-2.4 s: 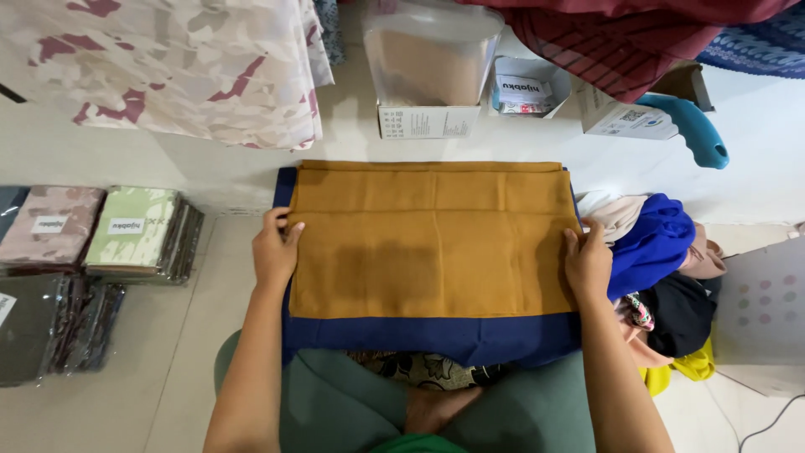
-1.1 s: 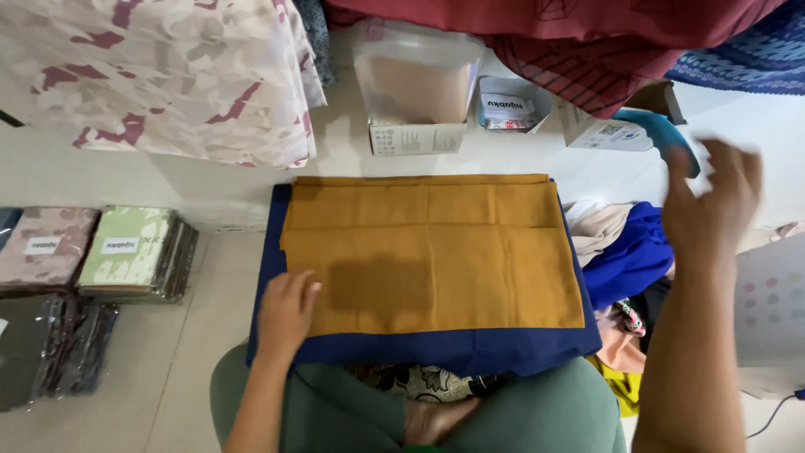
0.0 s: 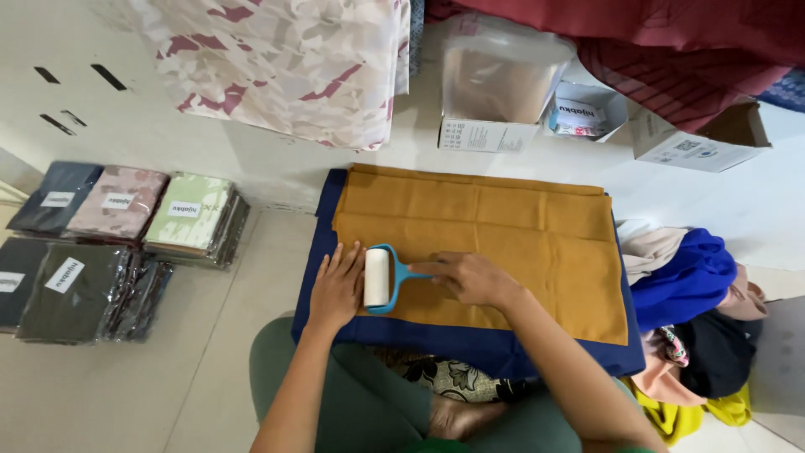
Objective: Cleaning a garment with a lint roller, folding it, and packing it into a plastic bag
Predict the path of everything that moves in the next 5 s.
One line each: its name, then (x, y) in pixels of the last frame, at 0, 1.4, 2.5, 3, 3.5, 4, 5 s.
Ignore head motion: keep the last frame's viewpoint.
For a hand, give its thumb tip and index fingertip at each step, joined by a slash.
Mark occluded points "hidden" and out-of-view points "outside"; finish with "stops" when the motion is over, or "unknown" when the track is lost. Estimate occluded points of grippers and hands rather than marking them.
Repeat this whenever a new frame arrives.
mustard yellow scarf: (481, 252) (481, 252) (481, 252) (481, 252) (481, 252) (481, 252) (480, 221)
blue lint roller: (400, 274) (498, 264) (509, 282) (667, 321) (780, 135) (753, 147) (753, 147)
left hand: (365, 271)/(367, 249) (366, 273)/(367, 248) (387, 273)/(381, 245) (389, 277)/(382, 244) (384, 271)/(377, 243) (368, 277)/(369, 258) (359, 179)/(356, 177)
right hand: (430, 278)/(409, 267) (534, 272)/(514, 258) (536, 295)/(521, 277) (712, 341)/(687, 319) (778, 166)/(789, 139) (665, 293)/(662, 270) (616, 208)/(618, 201)

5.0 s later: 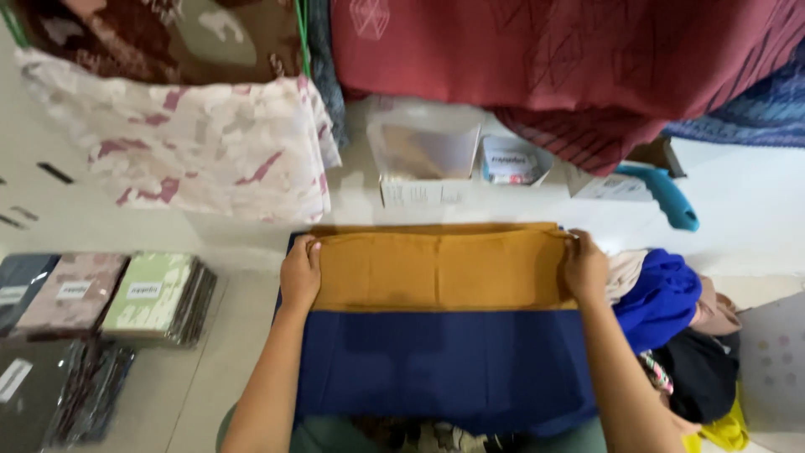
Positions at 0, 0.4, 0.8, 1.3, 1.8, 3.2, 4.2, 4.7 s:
mustard yellow scarf: (440, 268) (435, 271) (438, 278) (432, 300) (435, 335) (443, 318) (457, 359) outside
left hand: (315, 241)/(314, 239) (320, 244)/(318, 244) (312, 265)/(305, 258) (271, 328)/(269, 319) (273, 299)/(275, 297) (305, 254)/(299, 255) (222, 302)/(217, 282) outside
right hand: (569, 239)/(570, 233) (555, 242)/(559, 243) (564, 251)/(568, 239) (593, 302)/(590, 286) (594, 301)/(590, 303) (556, 236)/(560, 232) (733, 279)/(728, 278) outside

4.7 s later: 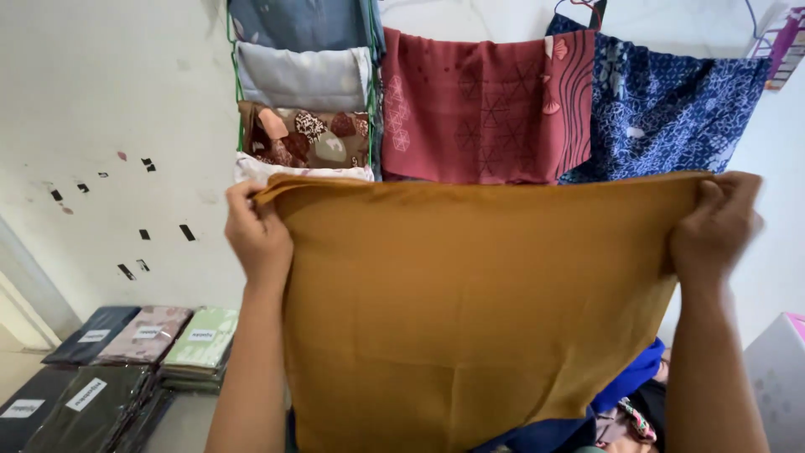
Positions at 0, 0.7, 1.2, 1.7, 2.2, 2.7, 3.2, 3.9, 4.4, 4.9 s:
mustard yellow scarf: (465, 308) (442, 354) (438, 346) (437, 335) (443, 347) stops
blue lint roller: (569, 224) (569, 224) (569, 224) (569, 224) (569, 224) (569, 224) (581, 217) (405, 333) (381, 308) (432, 343)
left hand: (259, 202)/(259, 188) (334, 279)/(333, 274) (351, 293)/(340, 293) (392, 303)/(381, 290) (382, 337)/(372, 320) (369, 364)/(354, 331) (349, 376)/(323, 375) (337, 357)/(325, 362) (331, 358)/(323, 363) (378, 331)/(370, 313)
right hand: (717, 191)/(716, 188) (559, 275)/(559, 276) (533, 290)/(542, 282) (483, 309)/(488, 292) (473, 357)/(477, 331) (600, 286)/(605, 302) (591, 229)/(595, 225) (412, 347)/(410, 331) (387, 322)/(384, 305) (438, 364)/(439, 339)

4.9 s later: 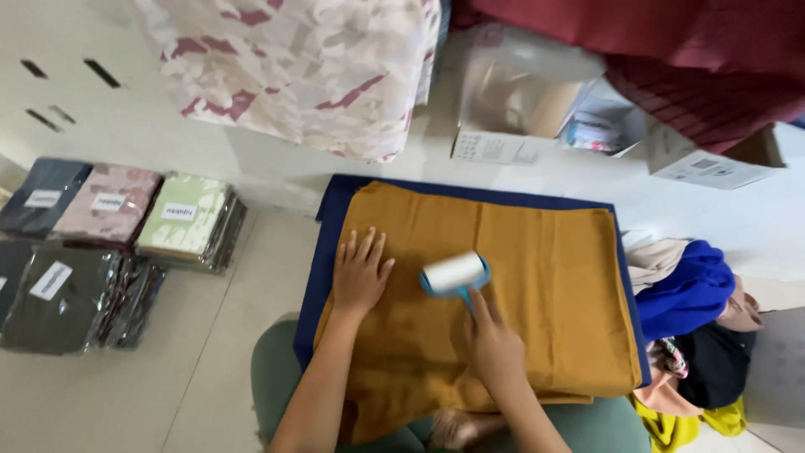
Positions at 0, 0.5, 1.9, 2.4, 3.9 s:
blue lint roller: (460, 287) (458, 266) (557, 278) (567, 312) (741, 250)
right hand: (466, 318)/(471, 289) (458, 298)/(468, 269) (555, 303)/(570, 279) (568, 347)/(584, 322) (749, 296)/(774, 273)

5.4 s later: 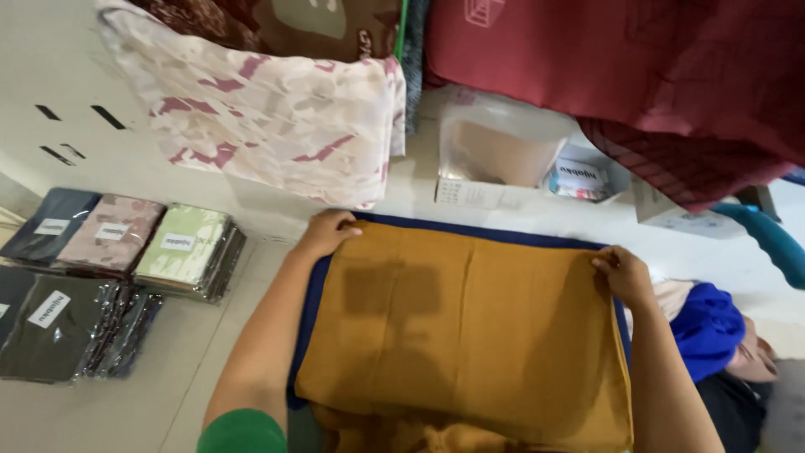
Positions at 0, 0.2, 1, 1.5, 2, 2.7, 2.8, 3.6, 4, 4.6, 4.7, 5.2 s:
mustard yellow scarf: (468, 333) (464, 354) (466, 435) (463, 435) (458, 442) (476, 351) (473, 327) (466, 318) (469, 320) (474, 308) (476, 297) (471, 271)
left hand: (360, 229)/(354, 221) (347, 239)/(340, 229) (297, 423)/(294, 414) (334, 337)/(330, 312) (310, 348)/(305, 345) (340, 217)/(330, 210) (352, 214)/(340, 211) (325, 365)/(322, 352) (312, 381)/(313, 380) (307, 330)/(304, 332) (319, 275)/(316, 277) (359, 217)/(340, 204)
right hand: (593, 260)/(600, 255) (622, 274)/(628, 269) outside (638, 398)/(648, 377) (657, 417)/(668, 431) (693, 274)/(698, 274) (648, 260)/(651, 260) (610, 412)/(610, 396) (624, 440)/(618, 436) (678, 410)/(665, 397) (686, 346)/(687, 349) (614, 250)/(613, 250)

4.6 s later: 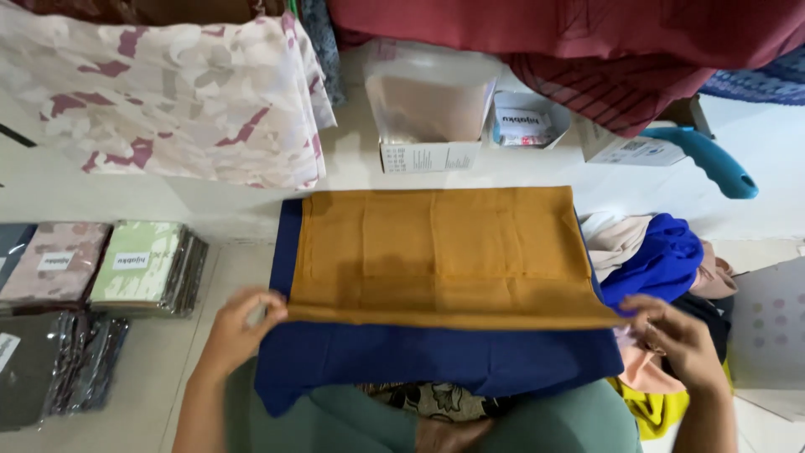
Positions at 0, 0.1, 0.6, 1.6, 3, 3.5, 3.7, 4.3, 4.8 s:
mustard yellow scarf: (440, 260) (440, 249) (439, 222) (441, 228) (443, 287) (436, 280) stops
left hand: (284, 311)/(281, 313) (287, 257)/(285, 260) (320, 197)/(300, 187) (305, 199)/(298, 199) (343, 256)/(321, 235) (357, 290)/(349, 263) (370, 278)/(368, 256) (444, 278)/(456, 281) (463, 154)/(485, 162)
right hand: (638, 321)/(626, 313) (638, 262)/(639, 265) (569, 191)/(569, 191) (565, 194)/(568, 194) (553, 250)/(553, 231) (547, 277)/(560, 249) (552, 274)/(564, 247) (717, 191)/(723, 173) (687, 170)/(691, 147)

